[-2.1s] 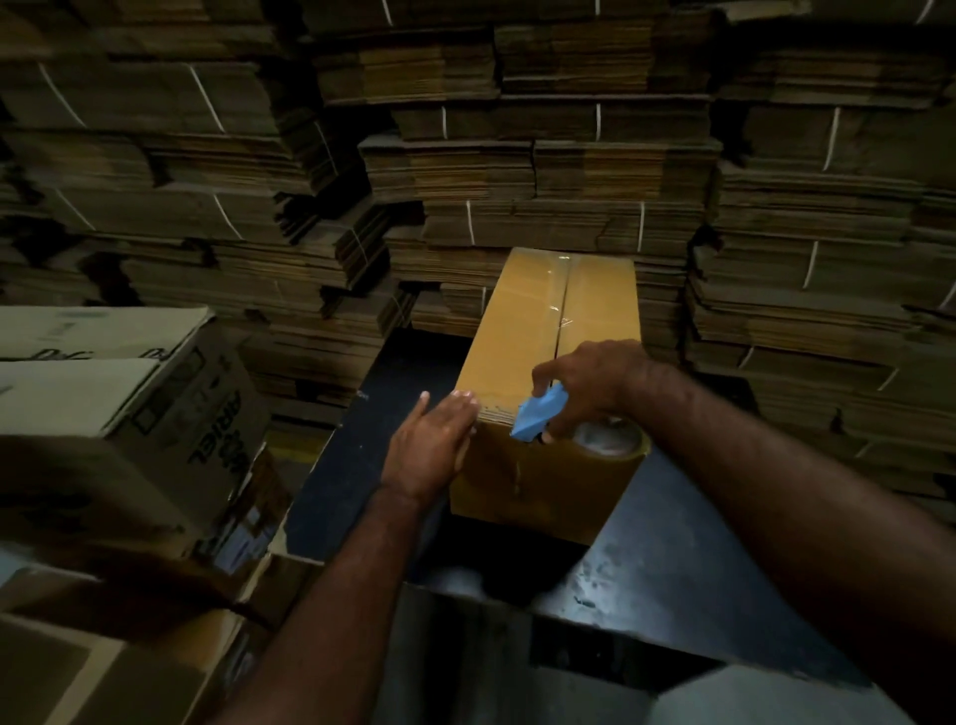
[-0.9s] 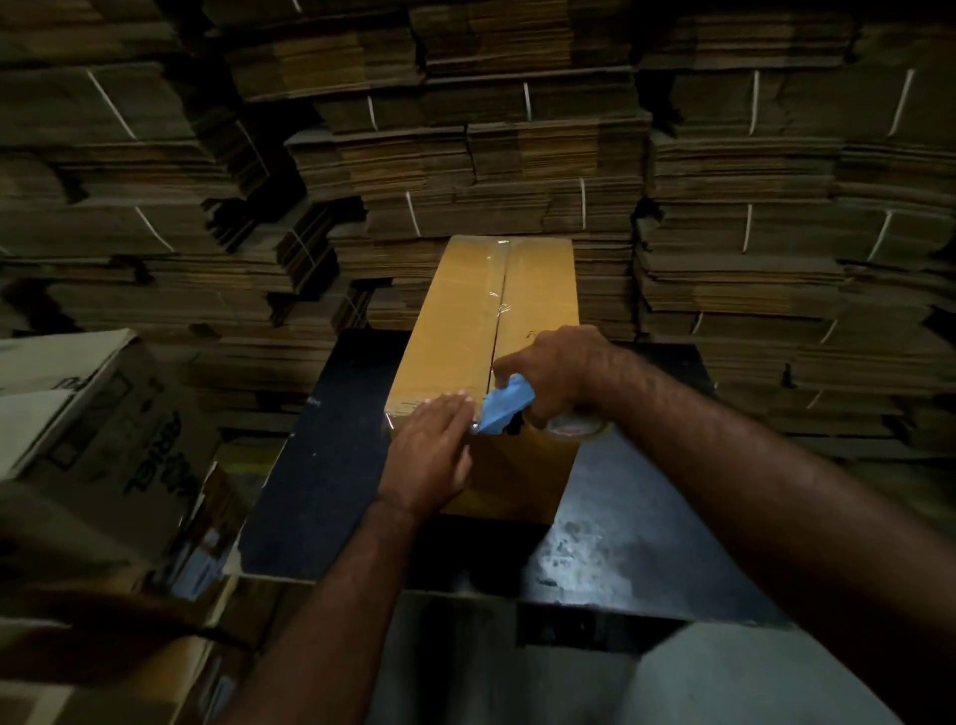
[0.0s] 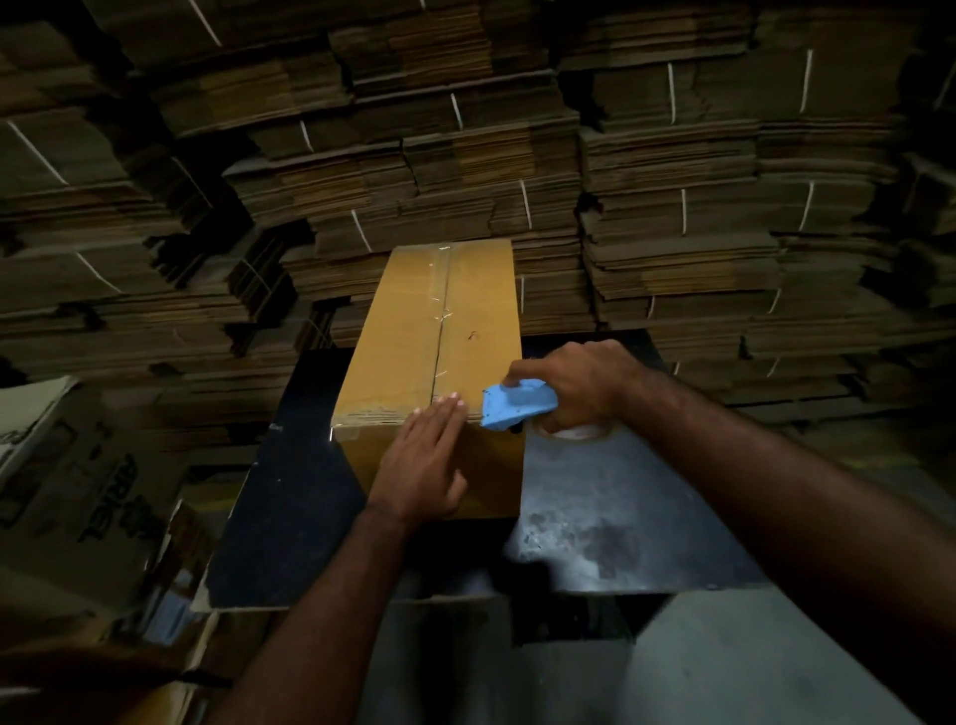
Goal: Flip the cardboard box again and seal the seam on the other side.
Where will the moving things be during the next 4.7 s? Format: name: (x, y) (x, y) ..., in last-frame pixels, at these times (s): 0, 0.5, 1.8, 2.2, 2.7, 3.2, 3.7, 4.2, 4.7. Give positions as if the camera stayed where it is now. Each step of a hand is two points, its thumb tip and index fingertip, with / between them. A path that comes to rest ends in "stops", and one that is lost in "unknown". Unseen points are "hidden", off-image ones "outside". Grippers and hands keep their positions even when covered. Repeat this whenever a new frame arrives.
blue tape dispenser with clear tape roll: (539, 408) (586, 416) (621, 422) (616, 457) (659, 504) (393, 462) stops
left hand: (456, 478)/(458, 403) (512, 468)/(509, 394) (509, 461)/(521, 396) (510, 456)/(521, 394) (517, 446)/(521, 388) (494, 428)/(496, 390) (312, 435)/(354, 452) (331, 428)/(336, 437) (329, 407)/(340, 419)
right hand: (532, 423)/(508, 376) (561, 426)/(536, 377) (612, 443)/(603, 400) (611, 480)/(623, 448) (630, 539)/(640, 498) (575, 395)/(572, 375) (341, 392)/(344, 370) (326, 402)/(342, 379) (324, 419)/(352, 383)

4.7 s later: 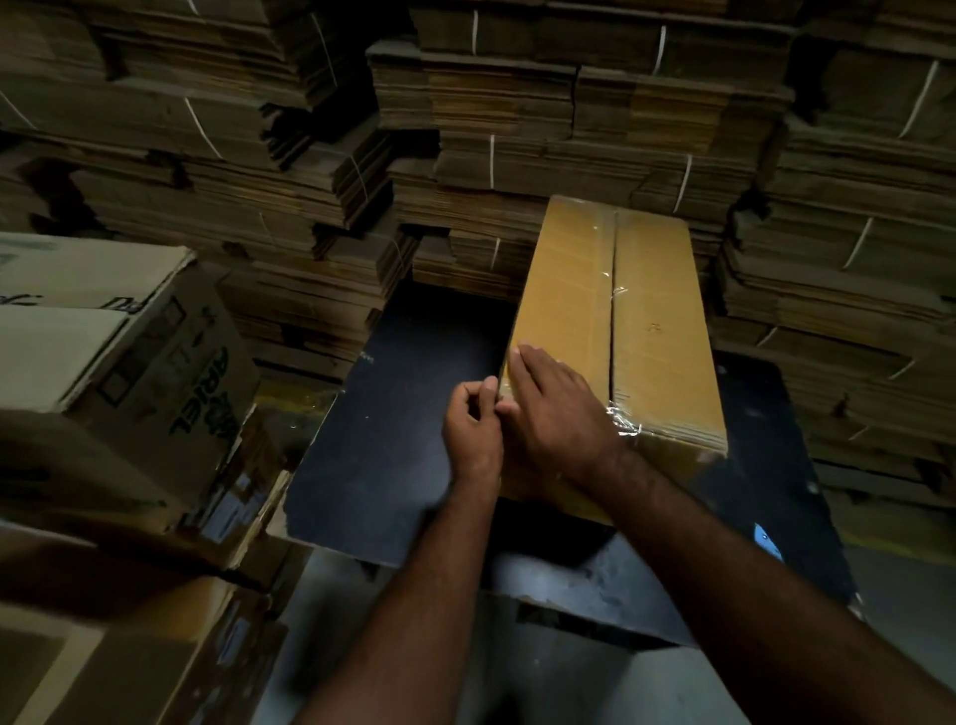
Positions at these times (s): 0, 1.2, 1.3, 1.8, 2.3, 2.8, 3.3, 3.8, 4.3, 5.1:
left hand: (491, 378)/(497, 394) (485, 366)/(503, 370) (507, 364)/(502, 358) (515, 409)/(532, 370) (538, 417)/(541, 370) (541, 421)/(555, 379) (578, 423)/(573, 383) (603, 431)/(616, 386) (606, 436)/(629, 406) (604, 441)/(646, 397)
right hand: (500, 399)/(521, 358) (503, 407)/(518, 349) (509, 409)/(520, 350) (551, 416)/(562, 377) (566, 413)/(568, 378) (582, 430)/(591, 380) (613, 435)/(626, 384) (639, 438)/(645, 388) (659, 439)/(670, 388) (682, 440)/(680, 397)

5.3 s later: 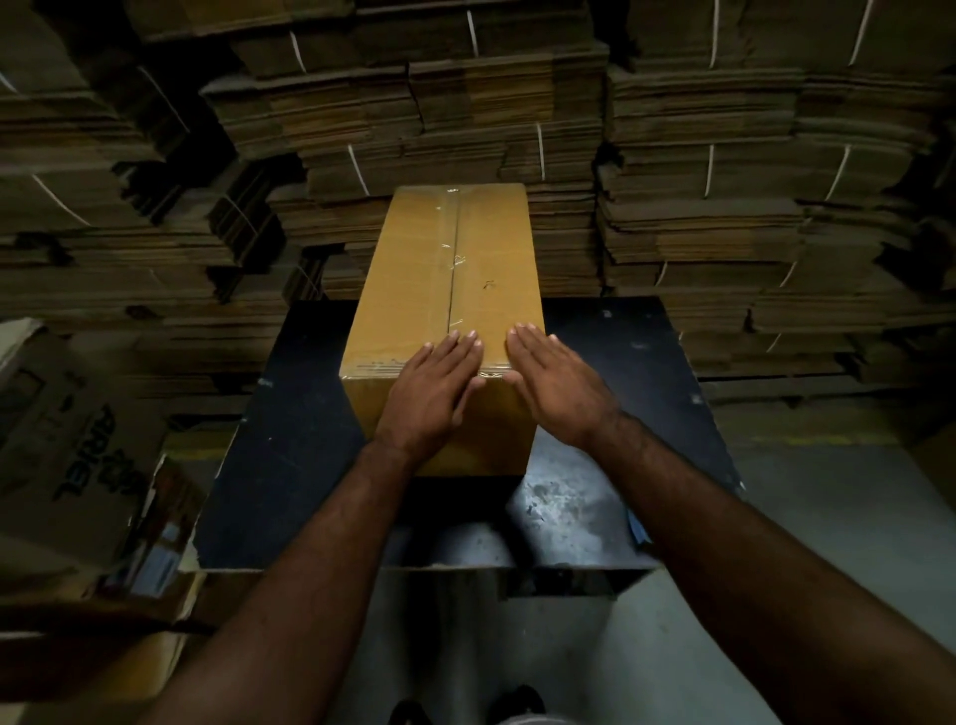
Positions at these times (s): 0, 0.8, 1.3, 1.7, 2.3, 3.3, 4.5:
left hand: (478, 382)/(476, 344) (542, 381)/(542, 356) (543, 383)/(543, 360) (553, 393)/(541, 356) (536, 399)/(539, 356) (509, 412)/(523, 348) (393, 342)/(344, 320)
right hand: (506, 374)/(512, 332) (563, 398)/(572, 355) (573, 373)/(560, 357) (591, 371)/(575, 360) (577, 337)/(532, 362) (552, 329)/(550, 336) (466, 343)/(549, 331)

